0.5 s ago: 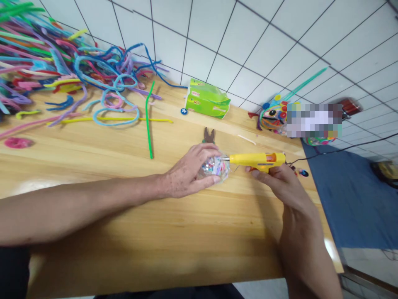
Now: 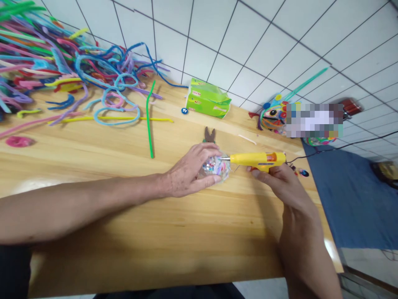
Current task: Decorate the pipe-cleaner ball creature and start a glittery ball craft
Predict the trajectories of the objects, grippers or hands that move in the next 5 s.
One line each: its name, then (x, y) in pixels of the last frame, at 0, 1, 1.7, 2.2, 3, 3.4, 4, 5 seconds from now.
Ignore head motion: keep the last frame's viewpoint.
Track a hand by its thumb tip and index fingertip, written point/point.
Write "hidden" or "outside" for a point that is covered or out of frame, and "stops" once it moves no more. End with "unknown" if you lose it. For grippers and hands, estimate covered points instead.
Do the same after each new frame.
yellow hot glue gun: (260, 160) (275, 136) (263, 131) stops
short brown pipe cleaner piece: hidden hidden hidden hidden (256, 173) (259, 174) (259, 175) (246, 168)
right hand: (249, 170)/(246, 170) (264, 147)/(265, 142) (281, 147)/(283, 144) (271, 168)/(269, 169) (261, 171)/(259, 171) (270, 166)/(270, 166) (276, 162)/(274, 162) (238, 169)/(237, 166)

